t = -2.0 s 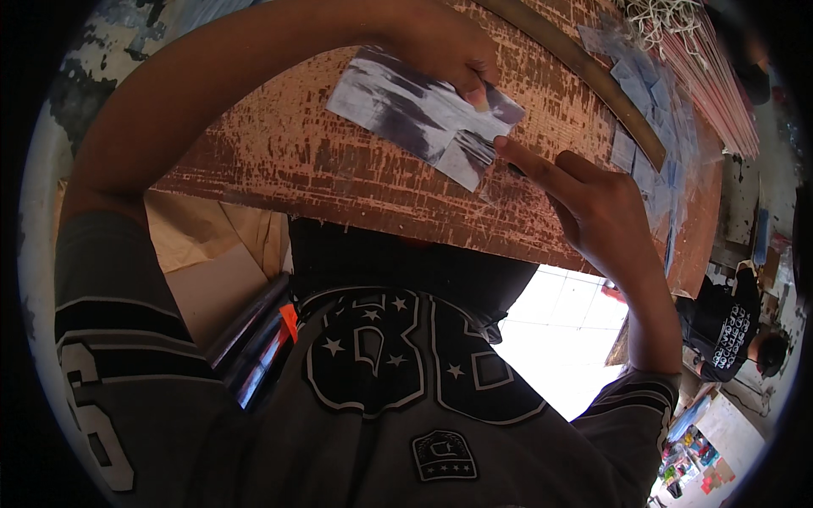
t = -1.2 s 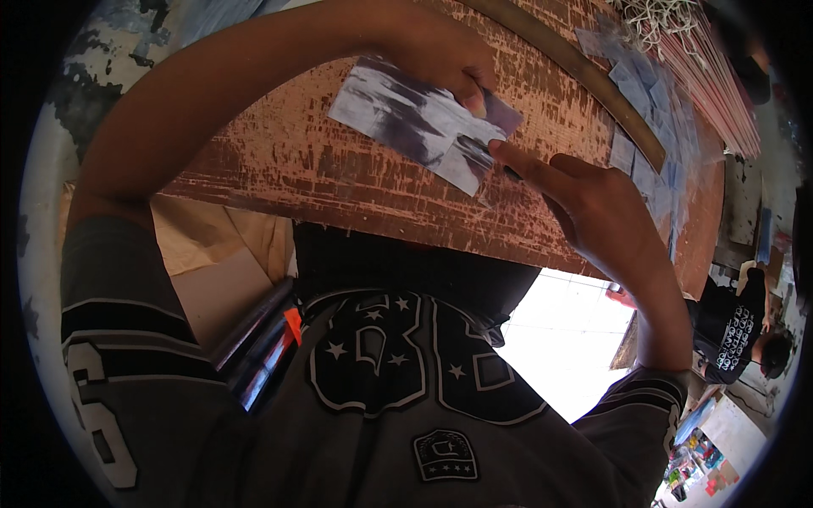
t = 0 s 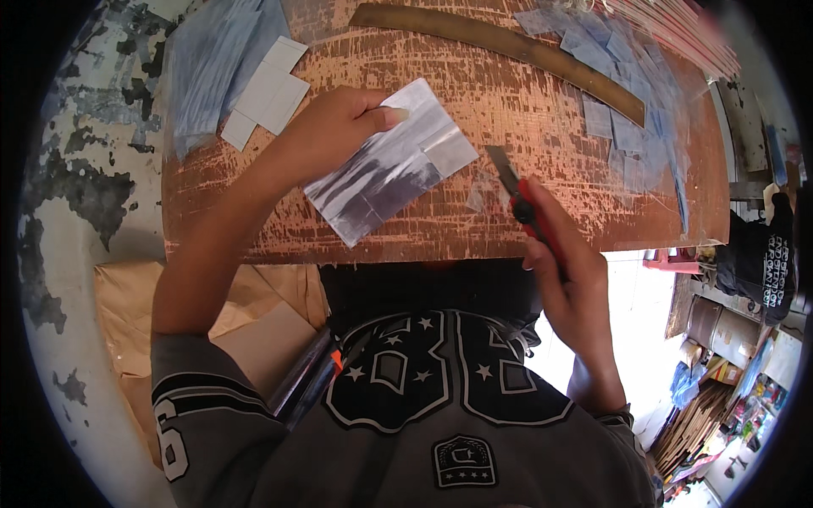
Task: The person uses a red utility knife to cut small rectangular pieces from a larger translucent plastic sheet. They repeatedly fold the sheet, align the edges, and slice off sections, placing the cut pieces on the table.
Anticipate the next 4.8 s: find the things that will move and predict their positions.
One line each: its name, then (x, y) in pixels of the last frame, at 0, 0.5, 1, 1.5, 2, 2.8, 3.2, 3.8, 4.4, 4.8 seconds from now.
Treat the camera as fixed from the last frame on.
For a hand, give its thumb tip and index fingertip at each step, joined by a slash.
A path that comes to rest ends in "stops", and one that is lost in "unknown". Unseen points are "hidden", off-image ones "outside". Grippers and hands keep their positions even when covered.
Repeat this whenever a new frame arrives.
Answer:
red utility knife: (522, 207) (453, 194) (455, 193) (449, 191) (455, 202) (453, 196) (449, 194) (465, 211) (452, 195) (447, 195)
right hand: (535, 246)/(534, 185) (486, 230)/(460, 174) (490, 230)/(459, 172) (493, 230)/(451, 169) (502, 245)/(461, 183) (487, 235)/(457, 173) (484, 236)/(451, 173) (498, 245)/(469, 187) (483, 237)/(457, 173) (485, 237)/(452, 177)

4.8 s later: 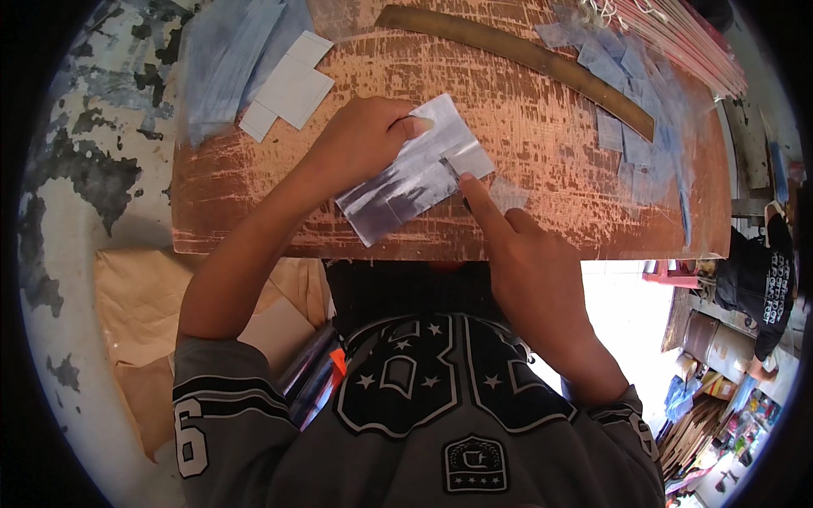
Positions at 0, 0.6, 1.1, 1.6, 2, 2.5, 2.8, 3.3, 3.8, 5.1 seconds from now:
translucent plastic sheet: (414, 170) (413, 171) (413, 170) (415, 171) (412, 169) (413, 169) (413, 170) (413, 168) (413, 168) (457, 194)
red utility knife: (465, 198) (471, 199) (470, 198) (464, 193) (462, 193) (461, 191) (465, 198) (486, 225) (606, 140) (619, 143)
left hand: (424, 127)/(407, 135) (423, 125)/(407, 136) (426, 126)/(407, 137) (424, 128)/(410, 137) (418, 126)/(407, 130) (422, 125)/(408, 133) (423, 126)/(407, 133) (424, 125)/(407, 133) (416, 122)/(401, 130) (442, 144)/(442, 151)
right hand: (499, 241)/(472, 181) (485, 247)/(478, 179) (497, 243)/(476, 177) (503, 236)/(470, 173) (504, 242)/(471, 178) (502, 242)/(471, 181) (507, 249)/(479, 188) (522, 270)/(495, 212) (602, 174)/(621, 133) (491, 183)/(482, 188)

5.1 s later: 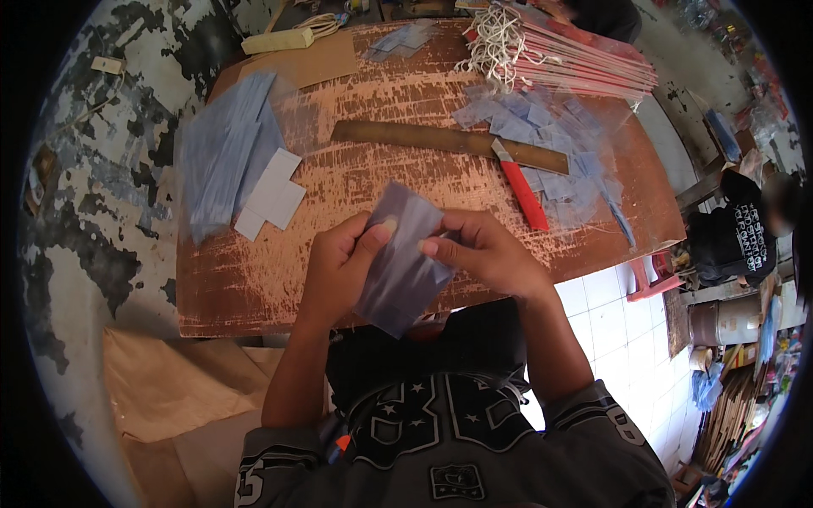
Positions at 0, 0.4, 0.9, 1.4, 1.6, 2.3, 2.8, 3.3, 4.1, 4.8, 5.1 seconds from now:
translucent plastic sheet: (404, 260) (410, 256) (380, 259) (427, 272) (427, 272) (403, 238) (408, 253) (407, 271) (404, 271) (419, 226) (409, 224)
small rectangular plastic offcut: hidden hidden (527, 194) (566, 175) stops
left hand: (386, 226)/(390, 233) (391, 222)/(392, 230) (361, 223)/(371, 237) (410, 234)/(421, 242) (411, 235)/(415, 248) (368, 213)/(389, 212) (376, 213)/(361, 182) (364, 209)/(353, 205) (374, 247)/(385, 236) (398, 255)/(407, 245) (385, 246)/(399, 238)
right hand: (424, 245)/(421, 252) (437, 239)/(443, 240) (526, 178)/(523, 172) (429, 256)/(408, 244) (422, 273)/(407, 258) (431, 246)/(432, 223) (440, 246)/(427, 237) (436, 262)/(425, 256) (436, 261)/(430, 245) (452, 228)/(434, 224) (454, 227)/(444, 243)

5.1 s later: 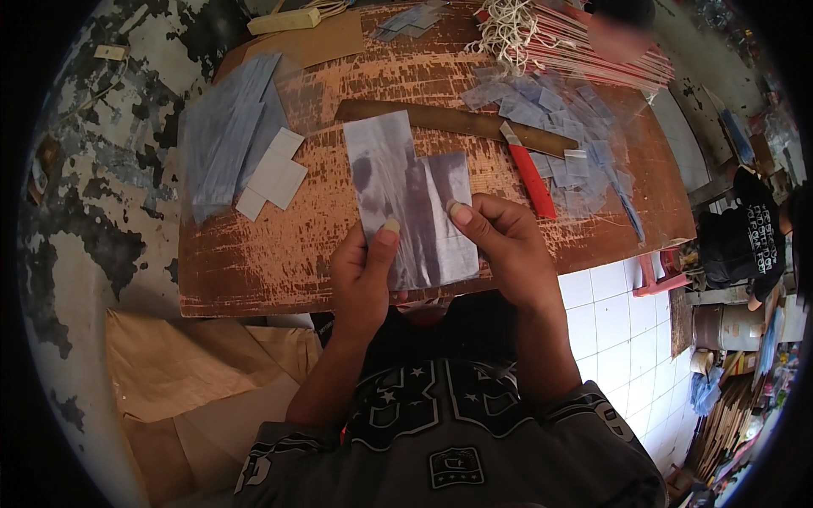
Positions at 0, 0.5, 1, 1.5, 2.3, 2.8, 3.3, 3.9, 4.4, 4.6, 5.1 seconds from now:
translucent plastic sheet: (410, 206) (408, 203) (395, 232) (386, 251) (464, 199) (476, 213) (470, 222) (475, 225) (483, 232) (475, 229) (468, 232)
left hand: (384, 227)/(400, 219) (383, 225)/(401, 226) (371, 220)/(381, 209) (354, 219)/(367, 208) (406, 251)/(410, 261) (412, 260)/(408, 239) (399, 276)/(395, 251) (405, 269)/(405, 248) (395, 241)/(405, 226) (393, 226)/(425, 218) (418, 211)/(443, 214)
right hand: (456, 210)/(446, 227) (453, 208)/(453, 231) (439, 232)/(446, 251) (415, 264)/(419, 280) (495, 225)/(480, 229) (506, 246)/(485, 245) (506, 262)/(484, 262) (508, 259)/(489, 264) (514, 263)/(493, 273) (512, 262)/(494, 277) (504, 264)/(488, 279)

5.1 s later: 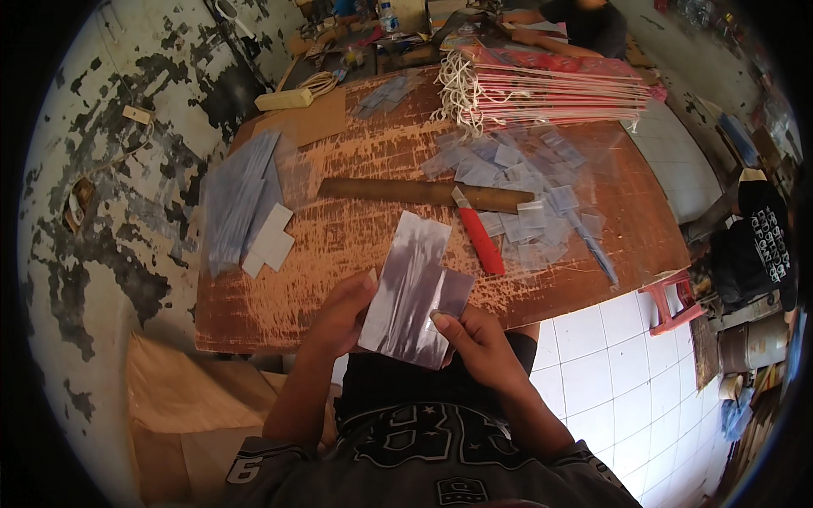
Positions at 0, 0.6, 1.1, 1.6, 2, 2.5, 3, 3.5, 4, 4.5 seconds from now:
translucent plastic sheet: (412, 292) (392, 283) (344, 265) (371, 255) (374, 255) (372, 253) (377, 254) (374, 254) (366, 244) (348, 249)
red utility knife: (479, 234) (479, 234) (479, 234) (479, 234) (479, 234) (479, 234) (478, 222) (445, 235) (447, 226) (398, 225)
left hand: (366, 276)/(394, 277) (370, 257)/(381, 270) (328, 241)/(333, 257) (366, 224)/(365, 238) (370, 224)/(358, 240) (362, 226)/(352, 236) (368, 227)/(361, 231) (367, 228)/(358, 238) (355, 223)/(344, 238) (331, 238)/(335, 237)
right hand: (440, 319)/(435, 333) (403, 304)/(399, 305) (354, 280)/(357, 289) (377, 273)/(376, 283) (377, 268)/(377, 286) (410, 265)/(406, 270) (481, 239)/(493, 221) (448, 256)/(449, 245) (461, 240)/(465, 214) (377, 262)/(383, 236)

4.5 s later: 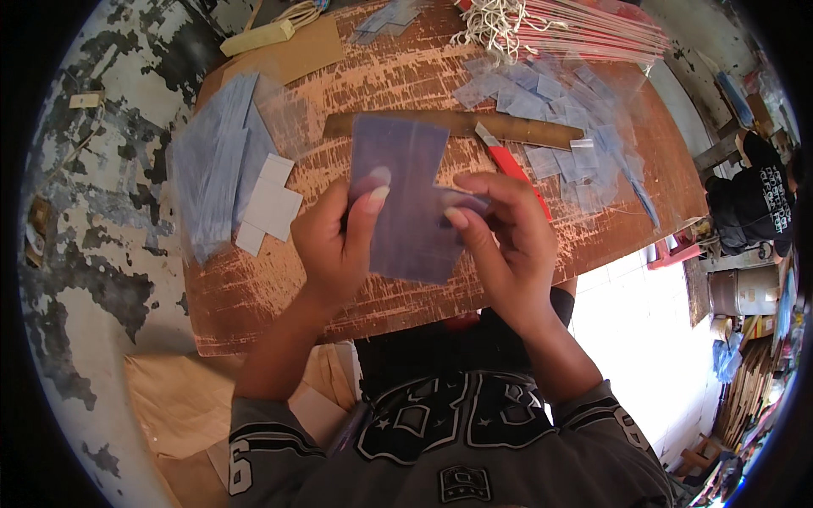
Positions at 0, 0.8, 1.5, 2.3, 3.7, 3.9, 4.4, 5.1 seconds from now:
translucent plastic sheet: (406, 203) (395, 235) (413, 236) (419, 223) (506, 148) (505, 150) (516, 159) (491, 163)
left hand: (377, 190)/(375, 188) (355, 242)/(360, 239) (368, 225)/(376, 243) (373, 203)/(382, 223) (461, 377)/(462, 358) (427, 334)/(426, 312) (370, 280)/(361, 268) (426, 413)/(435, 381)
right hand: (453, 217)/(462, 182) (466, 248)/(462, 226) (468, 241)/(477, 215) (445, 272)/(449, 267) (536, 169)/(519, 182) (533, 170)/(517, 183) (545, 182)/(525, 186) (519, 186)/(503, 204)

